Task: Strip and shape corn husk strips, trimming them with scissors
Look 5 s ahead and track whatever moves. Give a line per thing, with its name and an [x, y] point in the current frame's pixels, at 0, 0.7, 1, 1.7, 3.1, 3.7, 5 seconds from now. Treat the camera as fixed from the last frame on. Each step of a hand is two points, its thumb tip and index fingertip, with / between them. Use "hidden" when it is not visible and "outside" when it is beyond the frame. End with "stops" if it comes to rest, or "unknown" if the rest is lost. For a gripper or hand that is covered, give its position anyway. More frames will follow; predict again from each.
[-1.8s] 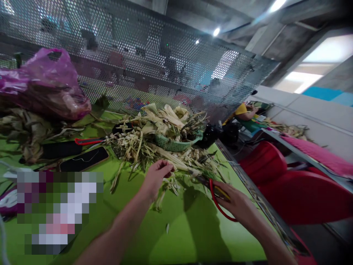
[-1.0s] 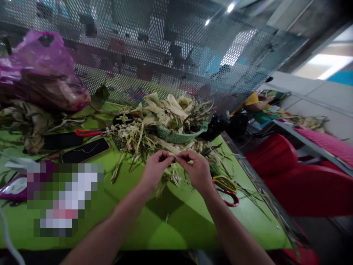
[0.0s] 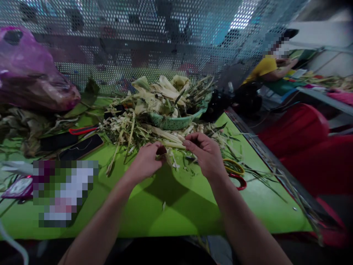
left hand: [165, 160]/[168, 155] [172, 156]/[172, 148] [172, 151]/[172, 150] [168, 148]/[170, 149] [168, 154]/[172, 152] [173, 152]/[171, 150] [171, 149]/[169, 149]
right hand: [185, 141]/[185, 141] [175, 149]/[176, 152] [175, 150]/[176, 153] [175, 150]/[174, 153] [175, 151]/[174, 147] [176, 148]/[177, 150] [175, 150]/[172, 150]

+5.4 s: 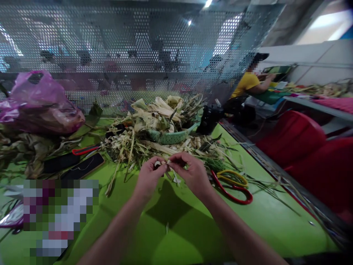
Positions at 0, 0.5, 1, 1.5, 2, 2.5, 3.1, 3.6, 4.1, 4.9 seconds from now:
small pale corn husk strip: [167, 162] [165, 163] [148, 155] [143, 154] [142, 153] [157, 161] [144, 156] [147, 157] [147, 154] [156, 156]
left hand: [169, 165]/[167, 165] [171, 165]/[170, 165] [154, 155]/[153, 154] [149, 154]/[148, 152] [146, 152]/[146, 151] [160, 165]/[162, 163] [149, 158]/[150, 156] [151, 159]/[151, 157] [151, 155]/[150, 154] [158, 157]/[158, 157]
right hand: [172, 163]/[170, 161] [173, 163]/[174, 166] [205, 146]/[204, 144] [195, 161]/[193, 162] [199, 148]/[200, 144] [176, 152]/[175, 148] [190, 145]/[191, 142] [166, 158]/[161, 148] [165, 149]/[165, 150] [164, 156]/[161, 155]

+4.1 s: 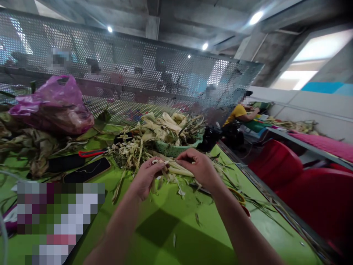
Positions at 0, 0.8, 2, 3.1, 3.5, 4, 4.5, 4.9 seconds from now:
small pale corn husk strip: [162, 162] [169, 165] [161, 164] [160, 162] [167, 165] [171, 165] [170, 166] [170, 168]
left hand: [166, 164]/[164, 163] [172, 166]/[170, 167] [166, 164]/[162, 162] [166, 163]/[162, 161] [169, 166]/[166, 164] [170, 166]/[168, 165] [172, 168]/[170, 167] [174, 170]/[171, 169]
right hand: [178, 160]/[177, 161] [176, 166]/[173, 165] [182, 170]/[180, 171] [206, 158]/[200, 150] [174, 169]/[174, 171] [179, 166]/[178, 168] [177, 169]/[175, 165] [176, 169]/[177, 171]

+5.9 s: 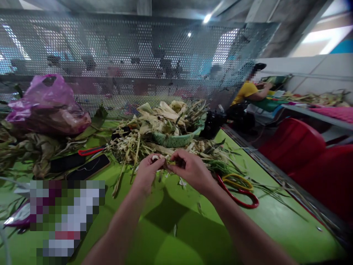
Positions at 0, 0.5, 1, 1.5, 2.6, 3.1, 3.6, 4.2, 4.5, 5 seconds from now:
right hand: [168, 165]/[172, 162] [170, 164]/[170, 162] [173, 160]/[174, 163] [172, 161]/[172, 160] [170, 165]/[166, 166] [174, 159]/[174, 161] [170, 166]/[168, 168] [173, 159]/[173, 160] [172, 162]/[168, 162] [170, 165]/[170, 167]

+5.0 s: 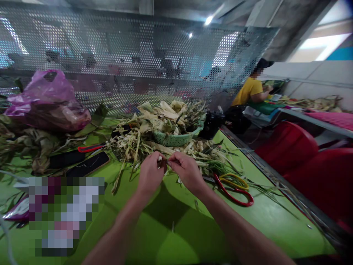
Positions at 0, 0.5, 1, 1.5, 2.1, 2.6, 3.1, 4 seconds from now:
left hand: [163, 162]/[165, 162] [163, 165]/[167, 164] [167, 165]/[169, 152] [170, 160]/[172, 157] unknown

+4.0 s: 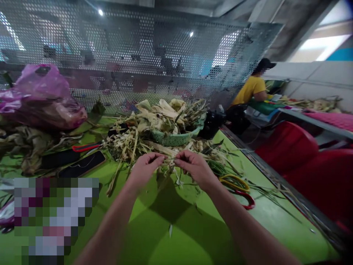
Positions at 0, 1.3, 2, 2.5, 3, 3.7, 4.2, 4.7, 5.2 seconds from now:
small pale corn husk strip: [168, 160] [167, 173] [173, 174] [169, 170] [169, 169] [167, 165] [169, 164] [167, 165] [165, 168]
left hand: [165, 157]/[168, 159] [167, 163]/[165, 163] [175, 172]/[170, 170] [172, 166]/[168, 164] [169, 167]/[167, 164] [163, 164]/[170, 161] [163, 164]/[171, 162] [161, 168]/[168, 165] [158, 173]/[163, 171]
right hand: [174, 160]/[177, 162] [174, 168]/[173, 167] [175, 166]/[174, 164] [175, 165]/[173, 165] [174, 165]/[173, 167] [173, 167]/[169, 165] [173, 166]/[166, 160] [174, 167]/[169, 165] [173, 174]/[169, 173]

